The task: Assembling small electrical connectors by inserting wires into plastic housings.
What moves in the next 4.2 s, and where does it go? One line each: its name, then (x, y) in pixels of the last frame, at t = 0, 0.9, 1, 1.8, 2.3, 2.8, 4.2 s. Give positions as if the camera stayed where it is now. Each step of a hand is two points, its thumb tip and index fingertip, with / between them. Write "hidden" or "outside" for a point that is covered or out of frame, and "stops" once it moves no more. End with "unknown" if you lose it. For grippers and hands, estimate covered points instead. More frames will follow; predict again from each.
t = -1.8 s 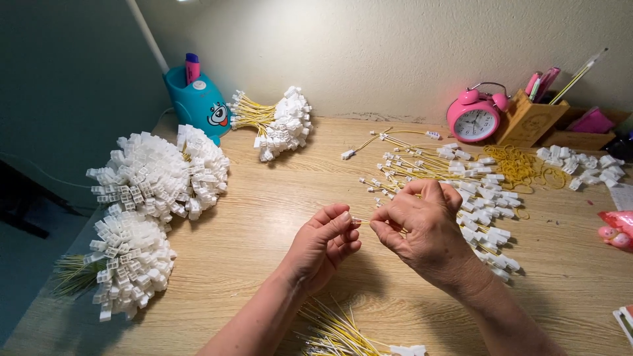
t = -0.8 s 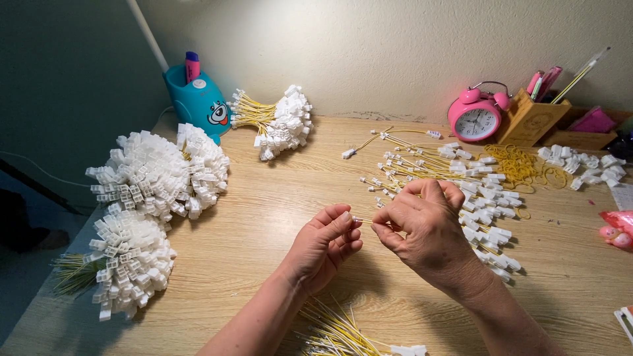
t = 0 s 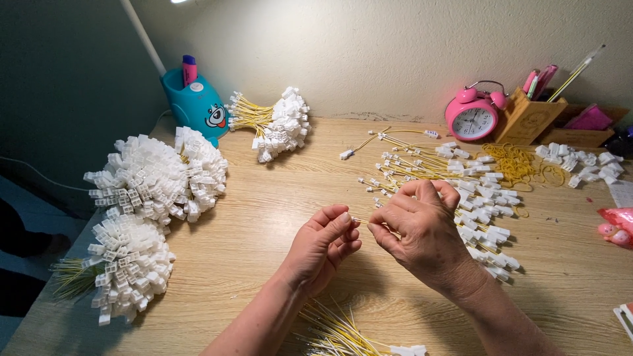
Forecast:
yellow and white wire lead with white plug: (366, 222) (362, 221) (362, 222) (349, 222) (410, 240) (410, 240) hidden
small white connector housing: (353, 220) (353, 219) (353, 221) (324, 208) (381, 217) (381, 217) hidden
left hand: (348, 218)/(345, 210) (350, 218)/(345, 211) (351, 220)/(346, 212) (325, 202)/(326, 198) (369, 206)/(370, 190) (337, 243)/(344, 239) (381, 280)/(385, 272)
right hand: (371, 223)/(377, 231) (366, 219)/(370, 224) (367, 220)/(372, 225) (363, 239)/(365, 233) (421, 256)/(424, 252) (390, 348)/(397, 345) (417, 322)/(422, 322)

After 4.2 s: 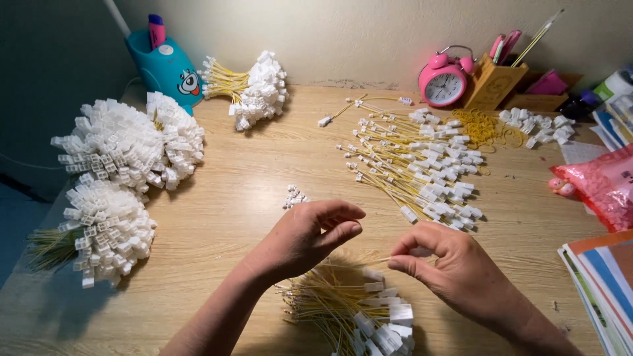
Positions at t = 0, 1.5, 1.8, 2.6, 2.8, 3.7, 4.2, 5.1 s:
yellow and white wire lead with white plug: (381, 260) (379, 191) (362, 189) (357, 189) (349, 194) stops
left hand: (358, 228)/(362, 222) (344, 199)/(346, 204) (325, 191)/(324, 200) (343, 192)/(347, 190) (334, 190)/(336, 181) (325, 179)/(324, 169) (344, 191)/(338, 196) (342, 189)/(338, 191)
right hand: (390, 263)/(395, 263) (388, 182)/(388, 197) (398, 175)/(403, 166) (364, 193)/(366, 198) (356, 197)/(358, 206) (353, 188)/(353, 194) (349, 187)/(351, 197) (352, 191)/(353, 194)

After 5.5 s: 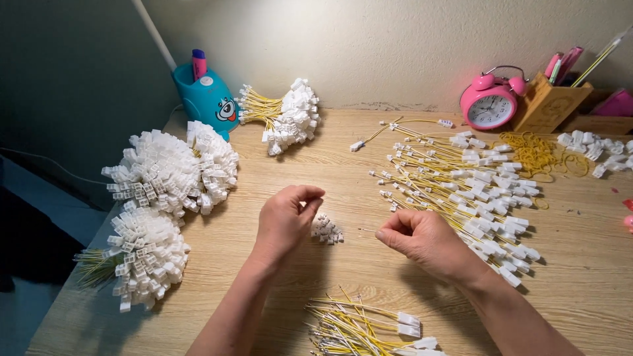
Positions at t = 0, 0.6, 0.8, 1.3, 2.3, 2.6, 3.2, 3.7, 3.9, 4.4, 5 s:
small white connector housing: hidden hidden (330, 227) (367, 226) stops
left hand: (319, 199)/(323, 194) (343, 239)/(341, 235) (345, 228)/(343, 224) (367, 232)/(366, 220) (365, 229)/(366, 220) (365, 229)/(369, 219) (367, 226)/(368, 219) (367, 227)/(367, 215) stops
right hand: (381, 235)/(381, 236) (374, 243)/(375, 244) (377, 241)/(378, 242) (389, 234)/(388, 234) (393, 233)/(399, 242) (391, 233)/(395, 240) (391, 231)/(393, 240) (389, 231)/(390, 237) (391, 232)/(394, 239) stops

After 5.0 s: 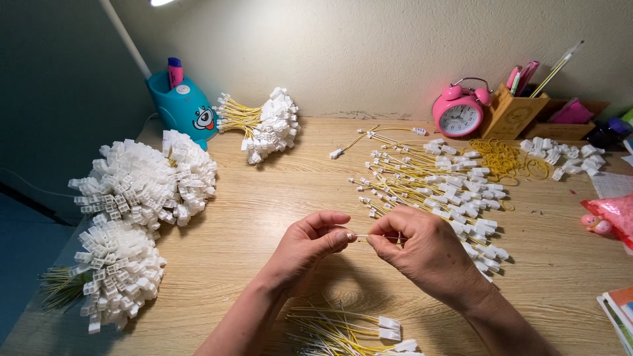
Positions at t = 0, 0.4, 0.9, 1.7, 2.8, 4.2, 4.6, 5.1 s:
right hand: (373, 238)/(374, 244) (370, 238)/(373, 245) (367, 240)/(370, 246) (361, 237)/(360, 240) (358, 242)/(362, 243) (366, 231)/(370, 235) stops

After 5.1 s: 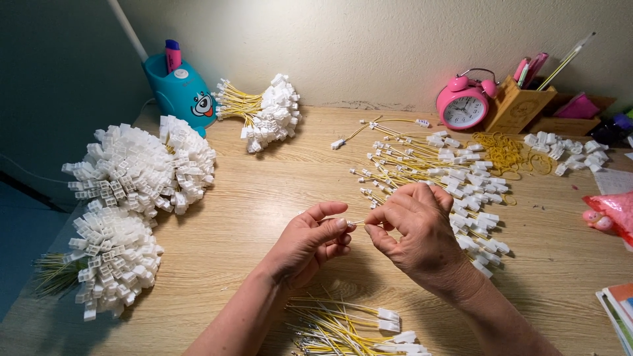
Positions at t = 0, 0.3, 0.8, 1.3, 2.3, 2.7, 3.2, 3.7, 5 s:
yellow and white wire lead with white plug: (364, 223) (364, 224) (364, 226) (364, 225) (365, 227) (380, 227) (397, 227) hidden hidden
small white connector housing: (351, 224) (352, 225) (353, 227) (354, 226) (352, 227) (360, 219) (369, 210) hidden hidden
yellow and white wire lead with white plug: hidden hidden (352, 306) (352, 306) (352, 306) (352, 306) (354, 310) (368, 294) (387, 243)
left hand: (344, 221)/(344, 210) (345, 222)/(345, 210) (347, 225)/(346, 211) (347, 223)/(345, 210) (347, 223)/(344, 208) (307, 198)/(307, 188) (339, 219)/(340, 211) (373, 261)/(381, 247) (335, 233)/(329, 237)
right hand: (369, 224)/(371, 227) (368, 224)/(370, 229) (366, 223)/(373, 230) (365, 226)/(373, 234) (366, 230)/(369, 229) (389, 241)/(389, 235) (380, 325)/(389, 315) (388, 296)/(392, 298) (414, 247)/(409, 246)

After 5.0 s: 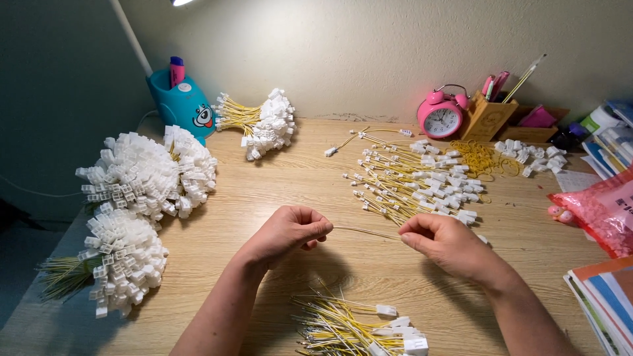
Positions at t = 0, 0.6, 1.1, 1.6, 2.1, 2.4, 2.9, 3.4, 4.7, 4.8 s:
yellow and white wire lead with white plug: (381, 233) (344, 224) (344, 224) (345, 222) (346, 221) (349, 219) (349, 219) (350, 219) (343, 226) (343, 226)
left hand: (333, 228)/(327, 233) (332, 215)/(332, 224) (338, 223)/(331, 227) (340, 226)/(334, 225) (345, 226)/(338, 224) (347, 223)/(342, 226) (347, 220)/(341, 223) (349, 222)/(342, 226) (316, 226)/(315, 227) (316, 227)/(314, 228)
right hand: (404, 238)/(399, 238) (348, 224)/(348, 231) (348, 226)/(348, 230) (347, 223)/(348, 224) (347, 221)/(348, 222) (349, 219)/(350, 221) (351, 216)/(351, 219) (350, 219)/(350, 219) (346, 227)/(347, 227) (346, 227)/(347, 228)

